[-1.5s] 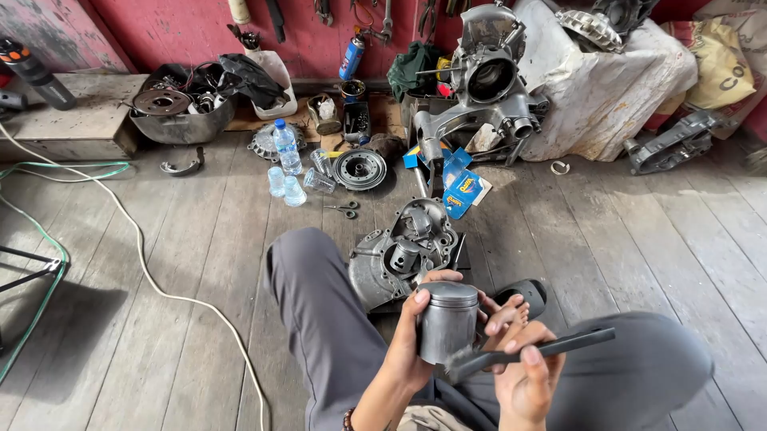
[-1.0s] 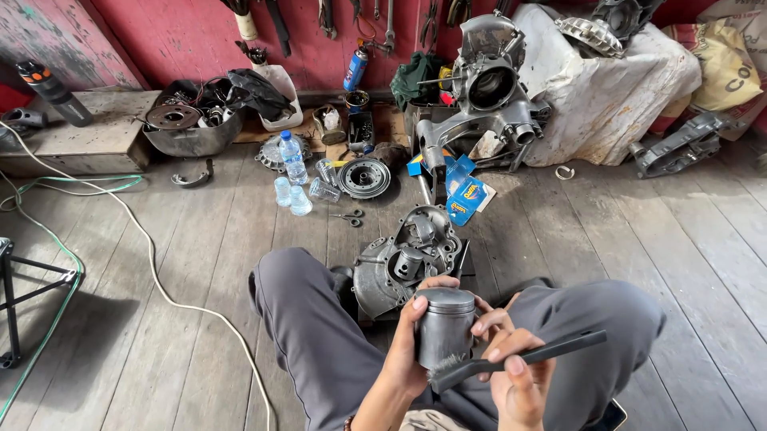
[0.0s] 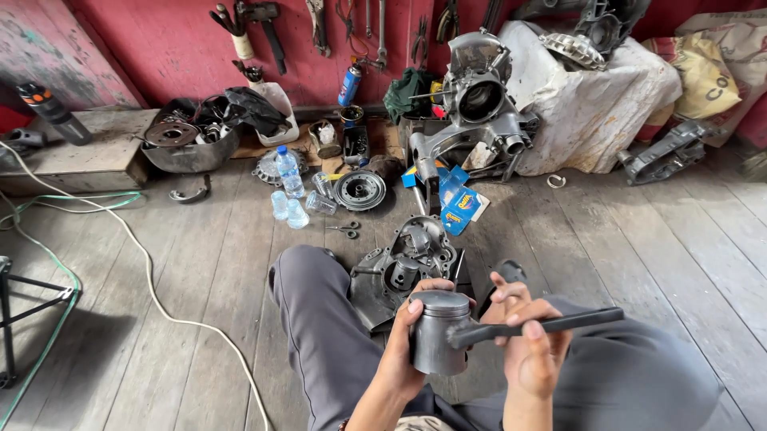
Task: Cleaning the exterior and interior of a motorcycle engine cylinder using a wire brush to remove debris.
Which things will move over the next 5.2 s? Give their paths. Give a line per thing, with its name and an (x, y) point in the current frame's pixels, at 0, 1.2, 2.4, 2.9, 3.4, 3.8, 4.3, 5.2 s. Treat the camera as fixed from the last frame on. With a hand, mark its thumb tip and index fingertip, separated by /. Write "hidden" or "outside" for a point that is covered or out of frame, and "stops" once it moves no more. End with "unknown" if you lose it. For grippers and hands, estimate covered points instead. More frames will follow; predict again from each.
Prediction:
gray metal piston: (440, 332) (425, 296) (416, 278) (443, 310) (444, 276) (428, 279) (427, 280) (415, 278)
black wire brush: (536, 327) (507, 285) (507, 284) (534, 324) (531, 329) (521, 332) (527, 316) (515, 316)
left hand: (420, 303)/(451, 290) (406, 261)/(445, 251) (400, 239)/(435, 228) (417, 275)/(452, 264) (414, 238)/(464, 231) (402, 254)/(444, 234) (403, 252)/(446, 237) (391, 253)/(433, 235)
right hand: (528, 325)/(509, 327) (506, 285)/(484, 293) (500, 284)/(483, 293) (539, 331)/(520, 331) (520, 333)/(503, 332) (503, 333)/(488, 328) (515, 317)/(500, 308) (506, 320)/(490, 312)

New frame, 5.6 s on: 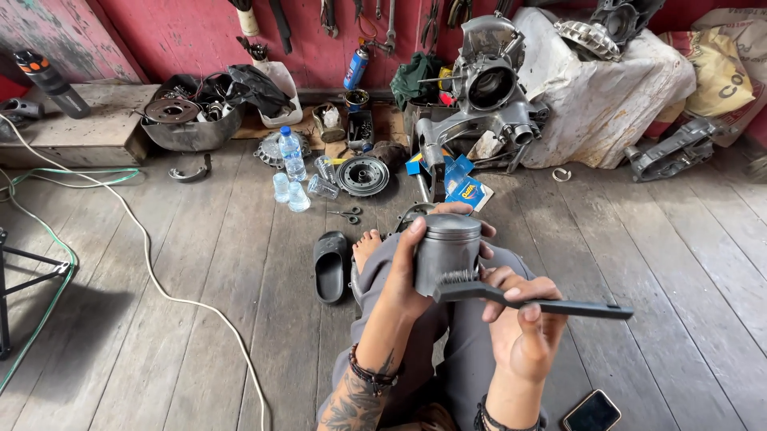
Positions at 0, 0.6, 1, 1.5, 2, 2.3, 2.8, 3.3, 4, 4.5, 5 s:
gray metal piston: (448, 255) (427, 256) (421, 259) (422, 253) (426, 254) (428, 256) (435, 286) (450, 281) (451, 279) (452, 279) (469, 277)
black wire brush: (533, 304) (503, 307) (509, 285) (513, 294) (522, 291) (516, 293) (580, 326) (546, 345) (554, 340) (534, 337) (554, 319)
left hand: (422, 220)/(469, 213) (405, 233)/(445, 213) (397, 235)/(440, 217) (389, 221)/(436, 205) (400, 226)/(446, 208) (399, 235)/(448, 210) (480, 308)/(439, 233) (460, 269)/(450, 240) (466, 274)/(453, 240) (465, 278)/(455, 240) (487, 280)/(483, 247)
right hand: (530, 308)/(510, 302) (495, 312)/(477, 309) (512, 290)/(495, 282) (533, 299)/(501, 298) (525, 294)/(503, 288) (526, 299)/(500, 296) (621, 342)/(578, 319) (534, 337)/(524, 336) (552, 330)/(525, 332) (527, 327)/(501, 333) (557, 312)/(531, 319)

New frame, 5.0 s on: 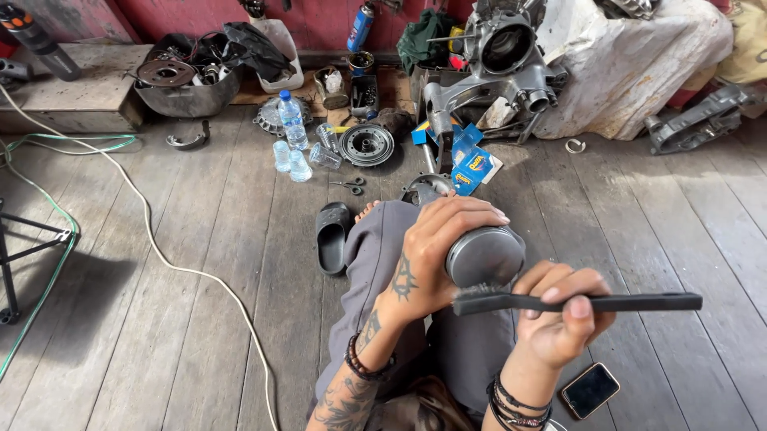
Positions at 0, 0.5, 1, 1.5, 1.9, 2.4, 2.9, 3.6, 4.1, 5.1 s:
gray metal piston: (485, 259) (479, 262) (478, 261) (477, 258) (480, 261) (486, 260) (487, 262) (489, 273) (489, 275) (488, 269)
black wire brush: (576, 304) (602, 307) (605, 293) (582, 302) (584, 297) (585, 302) (587, 298) (609, 306) (612, 319) (600, 310)
left hand: (507, 262)/(502, 226) (505, 277)/(504, 232) (505, 280)/(503, 230) (508, 280)/(500, 227) (509, 286)/(504, 230) (509, 272)/(507, 226) (512, 279)/(507, 229) (514, 280)/(516, 243) (512, 279)/(517, 241) (513, 279)/(512, 234)
right hand: (581, 298)/(550, 303) (608, 304)/(583, 303) (610, 295)/(611, 283) (573, 301)/(581, 292) (589, 300)/(588, 289) (584, 297)/(580, 294) (589, 293)/(588, 291) (620, 297)/(614, 306) (614, 307)/(604, 322) (600, 305)/(585, 304)

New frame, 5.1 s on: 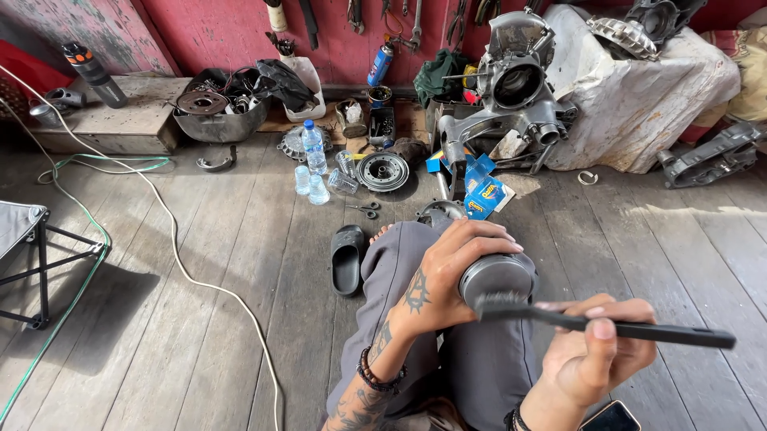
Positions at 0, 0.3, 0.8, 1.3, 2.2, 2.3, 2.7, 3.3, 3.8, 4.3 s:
black wire brush: (604, 326) (611, 324) (612, 324) (627, 329) (617, 319) (600, 322) (621, 318) (623, 316) (621, 316) (613, 323)
right hand: (603, 319)/(591, 320) (612, 318)/(605, 314) (611, 318)/(605, 316) (629, 324)/(617, 328) (623, 312)/(609, 322) (602, 314)/(592, 318) (624, 312)/(613, 318) (634, 310)/(619, 317) (627, 311)/(614, 314) (610, 320)/(604, 317)

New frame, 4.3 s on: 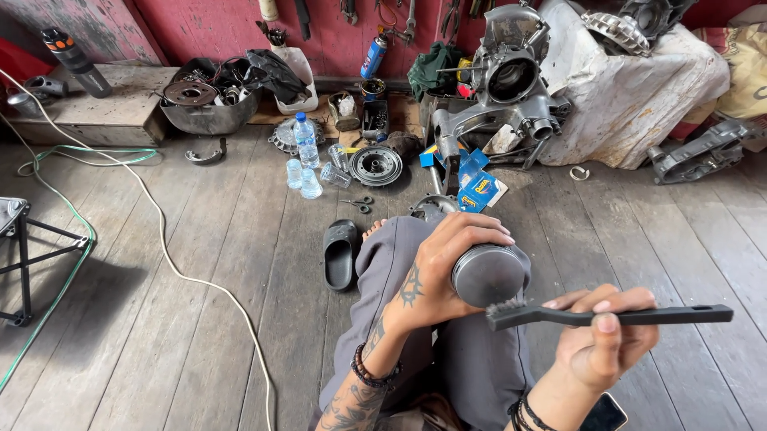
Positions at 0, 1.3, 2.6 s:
black wire brush: (609, 317) (617, 316) (578, 320)
right hand: (606, 315)/(599, 312) (617, 308)/(612, 310) (569, 311)/(563, 309)

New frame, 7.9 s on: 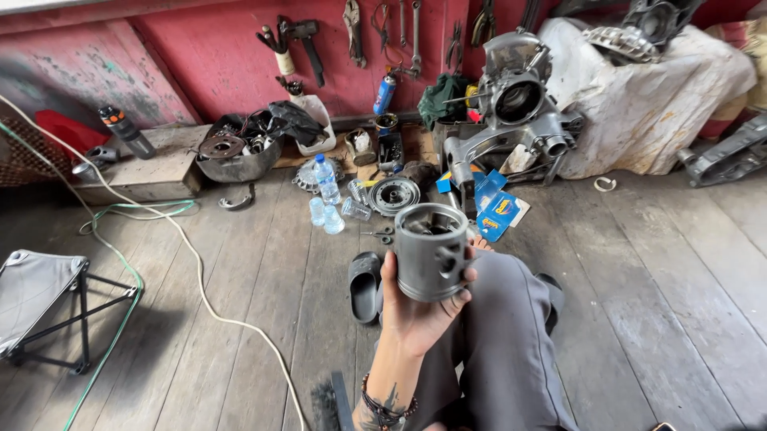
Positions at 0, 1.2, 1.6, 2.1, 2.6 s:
gray metal piston: (431, 251) (453, 251) (465, 264) (477, 274) (480, 280)
black wire brush: (337, 411) (611, 264) (615, 284) (594, 289) (600, 294)
left hand: (392, 254)/(459, 237) (442, 262)/(474, 225) (447, 259)/(480, 235) (460, 276)/(487, 235) (461, 272)/(493, 239)
right hand: (491, 428)/(444, 420) (626, 297)/(611, 297) (619, 293)/(600, 290) (588, 291)/(574, 287) (591, 295)/(580, 292)

